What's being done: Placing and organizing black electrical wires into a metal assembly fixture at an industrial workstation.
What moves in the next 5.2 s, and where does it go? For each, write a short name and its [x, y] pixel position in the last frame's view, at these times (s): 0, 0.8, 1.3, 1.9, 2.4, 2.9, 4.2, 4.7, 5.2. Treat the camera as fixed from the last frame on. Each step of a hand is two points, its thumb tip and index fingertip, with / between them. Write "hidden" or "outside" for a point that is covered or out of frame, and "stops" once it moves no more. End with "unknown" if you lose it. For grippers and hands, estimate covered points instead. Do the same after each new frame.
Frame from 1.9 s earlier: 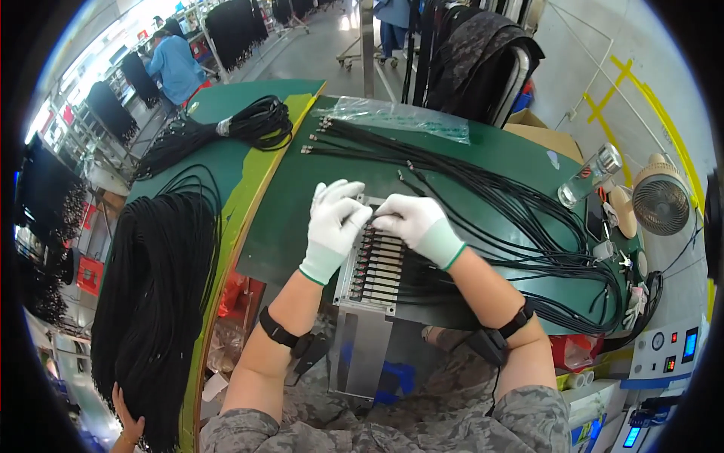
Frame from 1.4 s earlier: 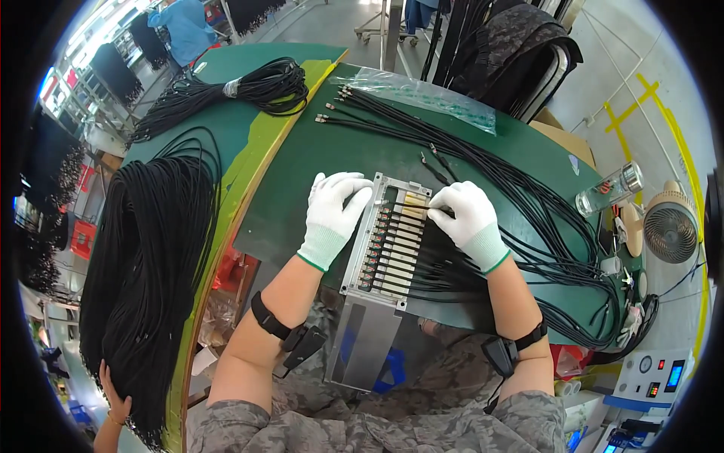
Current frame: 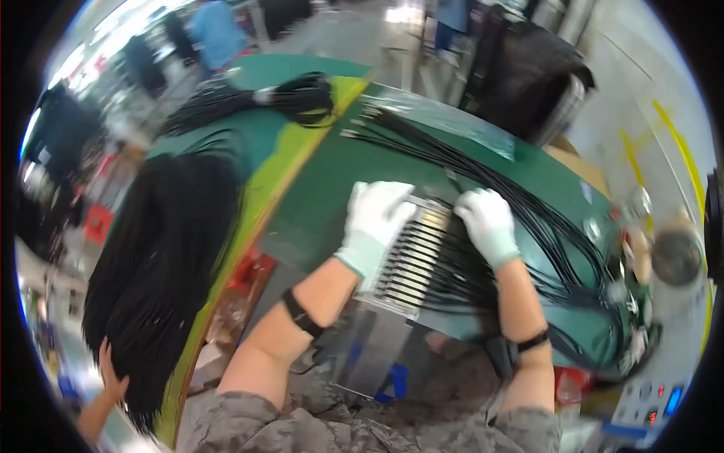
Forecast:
single black cable with connector: [450, 208] [460, 221] hidden hidden hidden hidden hidden hidden hidden
left hand: [411, 209]/[409, 190] [420, 214]/[409, 215] [410, 223]/[405, 219] [420, 224]/[417, 220] [413, 211]/[411, 208] [411, 220]/[407, 219] [365, 207]/[364, 213] [417, 217]/[414, 215] [384, 208]/[383, 212]
right hand: [461, 211]/[466, 209] [470, 226]/[465, 215] [538, 380]/[535, 356] [467, 246]/[461, 231] [371, 253]/[355, 219] [419, 231]/[416, 219] [530, 447]/[541, 437] [462, 227]/[464, 199] [441, 242]/[445, 227]

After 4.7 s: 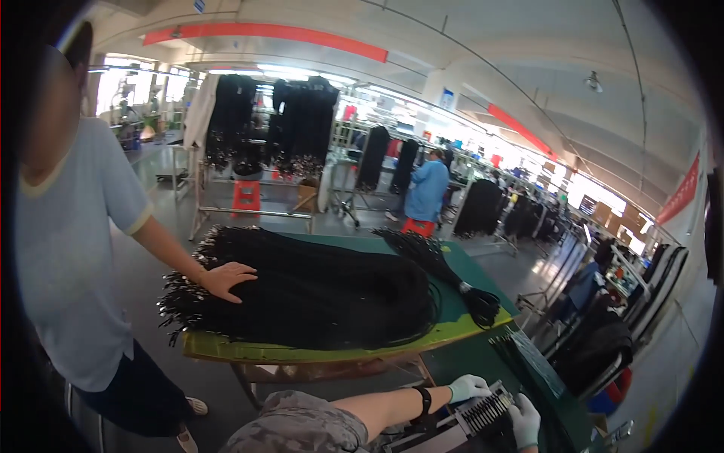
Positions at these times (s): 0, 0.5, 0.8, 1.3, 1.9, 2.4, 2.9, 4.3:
left hand: [489, 393]/[486, 394] [478, 379]/[475, 381] [491, 383]/[490, 382] [485, 383]/[485, 384] [487, 383]/[488, 385] [487, 382]/[490, 383] [493, 401]/[500, 395] [489, 382]/[487, 383]
right hand: [510, 408]/[518, 396] [494, 410]/[501, 404] [515, 414]/[515, 413] [516, 415]/[516, 416] [515, 415]/[515, 414] [515, 414]/[515, 414] [509, 417]/[511, 417] [509, 410]/[509, 410]

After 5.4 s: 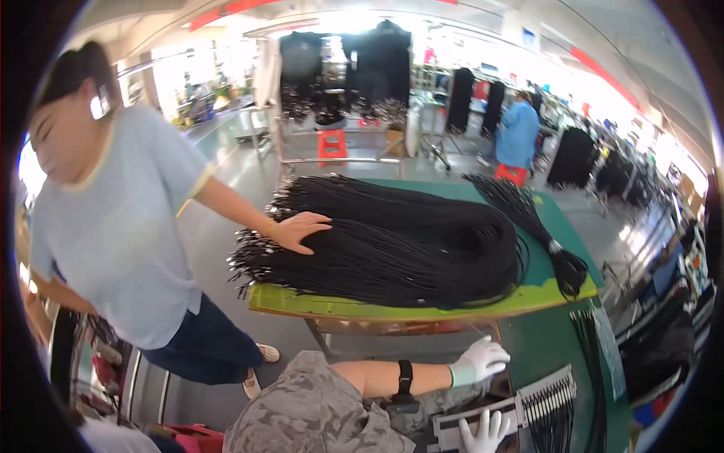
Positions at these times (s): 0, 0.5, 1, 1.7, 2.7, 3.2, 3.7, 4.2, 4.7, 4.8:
metal fixture with hinged lid: [547, 396] [547, 396] hidden hidden hidden [535, 387] [546, 392] stops
left hand: [498, 365]/[502, 359] [474, 373]/[479, 363] [452, 357]/[455, 343] [444, 345]/[447, 331] [450, 347]/[453, 332] [454, 440]/[458, 437] outside outside outside outside
right hand: [465, 439]/[473, 419] [575, 386]/[584, 380] [553, 360]/[571, 350] [568, 355]/[576, 346] [565, 352]/[567, 348] [562, 376]/[569, 367] unknown

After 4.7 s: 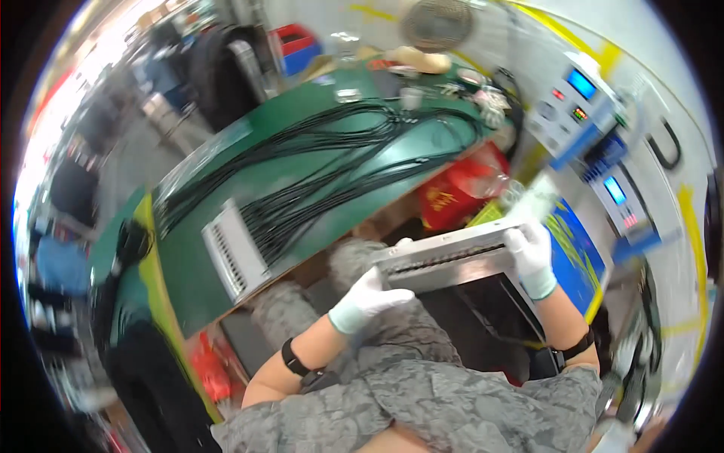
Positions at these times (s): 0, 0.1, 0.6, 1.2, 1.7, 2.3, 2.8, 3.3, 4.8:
metal fixture with hinged lid: [236, 249] [236, 249] [242, 249] outside hidden [615, 263] [571, 258] [572, 259] [583, 232]
metal fixture with hinged lid: [447, 258] [386, 252] [267, 279] [275, 240] [262, 213] [258, 213] [255, 214] [254, 214] [273, 216]
bunch of black cables: [288, 215] [288, 215] [354, 179] [513, 96] [671, 270] [568, 298] [540, 296] [535, 294] [555, 271]
bunch of black cables: [492, 311] [425, 305] [308, 299] [342, 283] [332, 250] [335, 249] [340, 251] [336, 248] [350, 246]
left hand: [411, 292]/[408, 247] [361, 288]/[352, 254] [261, 297]/[258, 276] [248, 262]/[250, 240] [236, 222]/[243, 211] [231, 224]/[237, 215] [228, 225]/[235, 219] [225, 224]/[234, 221] [248, 245]/[239, 235]
right hand: [510, 223]/[505, 223] [425, 210]/[426, 208] [213, 236]/[225, 214] unknown

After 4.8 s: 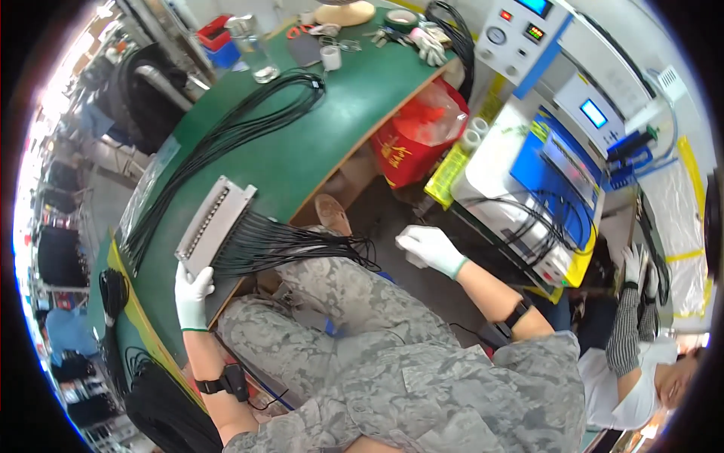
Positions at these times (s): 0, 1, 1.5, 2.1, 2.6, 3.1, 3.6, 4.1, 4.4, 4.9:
metal fixture with hinged lid: [215, 226] [192, 250] [226, 234] stops
bunch of black cables: [283, 243] [225, 280] [286, 239] [293, 244] [276, 256] [228, 255] [222, 155] stops
left hand: [202, 263]/[194, 254] [128, 339]/[129, 294] [220, 291]/[182, 270] [234, 286]/[200, 261] [230, 303]/[251, 249] [111, 306]/[113, 293] [213, 292]/[181, 266] [209, 291]/[186, 267] [204, 290]/[183, 265] [206, 301]/[185, 272]
right hand: [399, 247]/[398, 247] [209, 252]/[210, 252] [298, 275]/[284, 261] [293, 277]/[295, 288] [297, 317]/[300, 316] [317, 190]/[303, 184] [288, 165]/[278, 136] [411, 286]/[411, 278] [410, 273]/[409, 266] [371, 252]/[373, 246]

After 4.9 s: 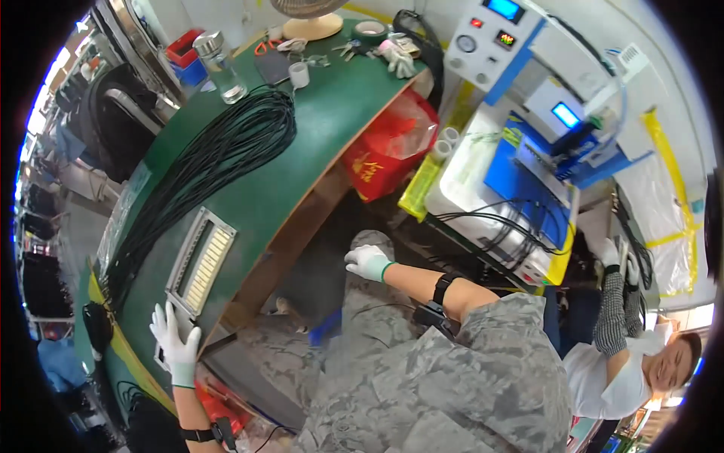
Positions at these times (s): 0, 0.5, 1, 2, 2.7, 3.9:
blue plastic stool: [326, 328] [346, 316] [410, 345] [409, 280] stops
left hand: [190, 332]/[165, 305] [272, 219]/[266, 165] [291, 200]/[291, 158] [286, 217]/[289, 175] [282, 224]/[288, 188] [243, 335]/[253, 325]
right hand: [346, 268]/[348, 261] [346, 284]/[349, 281] [387, 349]/[392, 353] [346, 247]/[344, 247] [344, 256]/[346, 261] [366, 79]/[363, 76]

